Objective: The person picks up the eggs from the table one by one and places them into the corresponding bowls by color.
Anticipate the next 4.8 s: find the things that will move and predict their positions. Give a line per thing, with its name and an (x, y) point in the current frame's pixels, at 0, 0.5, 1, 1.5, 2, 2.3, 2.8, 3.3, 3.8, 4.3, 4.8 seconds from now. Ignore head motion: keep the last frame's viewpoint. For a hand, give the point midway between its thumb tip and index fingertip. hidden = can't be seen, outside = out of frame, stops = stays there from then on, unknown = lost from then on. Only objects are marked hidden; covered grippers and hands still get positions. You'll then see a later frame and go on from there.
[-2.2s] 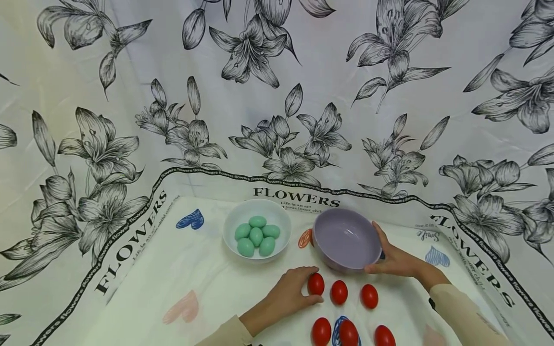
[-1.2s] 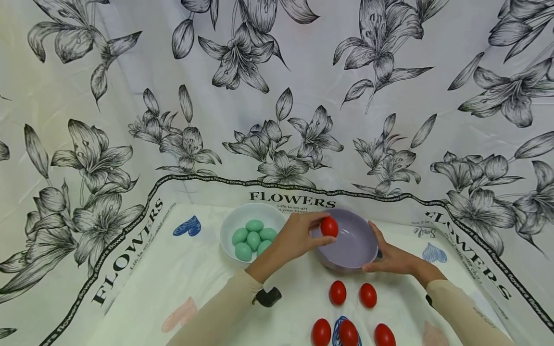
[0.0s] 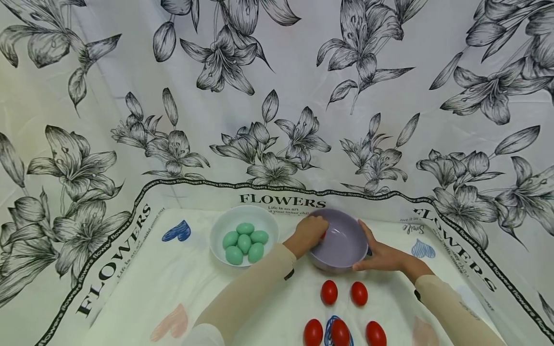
red egg: (329, 292) (329, 292) (329, 292) (329, 292) (329, 292) (328, 292) (333, 293) (336, 252) (339, 228) (326, 225) (326, 233)
left hand: (316, 239) (314, 240) (335, 233) (334, 285) (329, 294) (328, 295) (332, 297) (334, 256) (337, 231) (325, 229) (322, 238)

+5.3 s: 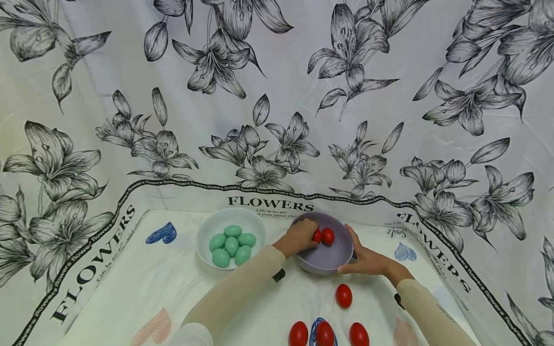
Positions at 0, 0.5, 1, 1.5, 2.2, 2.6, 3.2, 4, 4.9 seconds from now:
red egg: (299, 334) (299, 334) (299, 334) (299, 334) (297, 336) (299, 330) (304, 265) (306, 236) hidden
left hand: (312, 242) (313, 240) (327, 249) (307, 314) (297, 342) (300, 336) (305, 270) (300, 242) (302, 241)

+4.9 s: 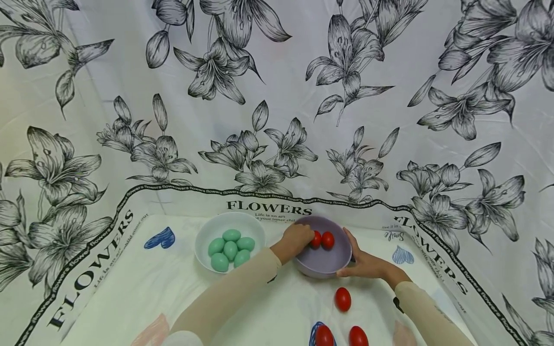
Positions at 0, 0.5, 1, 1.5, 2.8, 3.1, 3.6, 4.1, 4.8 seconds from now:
red egg: (343, 299) (343, 299) (343, 299) (343, 299) (349, 307) (359, 306) (331, 252) (324, 252) (324, 257)
left hand: (301, 244) (302, 243) (327, 242) (350, 304) (350, 312) (359, 310) (332, 253) (323, 255) (322, 263)

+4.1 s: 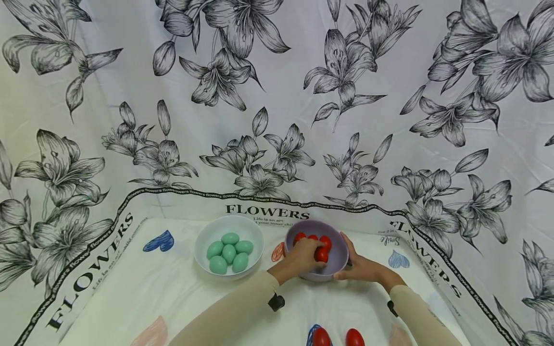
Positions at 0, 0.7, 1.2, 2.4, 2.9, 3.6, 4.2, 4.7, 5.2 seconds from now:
red egg: (321, 255) (321, 260) (322, 259) (310, 257) stops
red egg: (321, 338) (321, 338) (321, 338) (321, 338) (321, 338) (321, 341) (322, 340) (324, 293) (326, 252)
left hand: (321, 257) (319, 266) (319, 263) (329, 271) (322, 333) outside outside (323, 298) (324, 256)

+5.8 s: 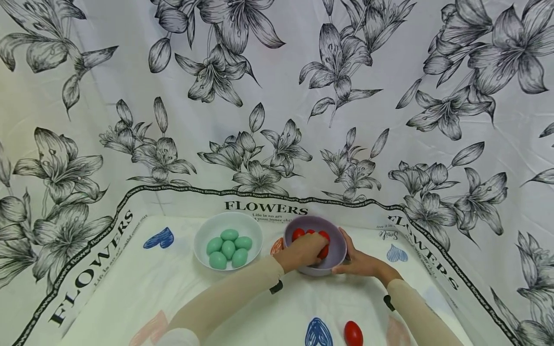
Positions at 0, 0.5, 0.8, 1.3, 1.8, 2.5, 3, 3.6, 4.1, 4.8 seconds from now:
red egg: (353, 334) (353, 334) (353, 334) (353, 334) (353, 334) (353, 334) (354, 334) (355, 334) (359, 301) (318, 252)
left hand: (318, 259) (315, 256) (315, 257) (313, 256) (327, 245) (355, 324) (356, 339) (357, 339) (360, 302) (319, 253)

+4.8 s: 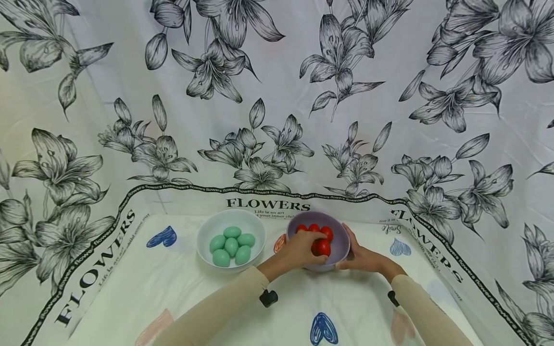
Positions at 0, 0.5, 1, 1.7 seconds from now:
left hand: (322, 249) (321, 254) (321, 255) (316, 260)

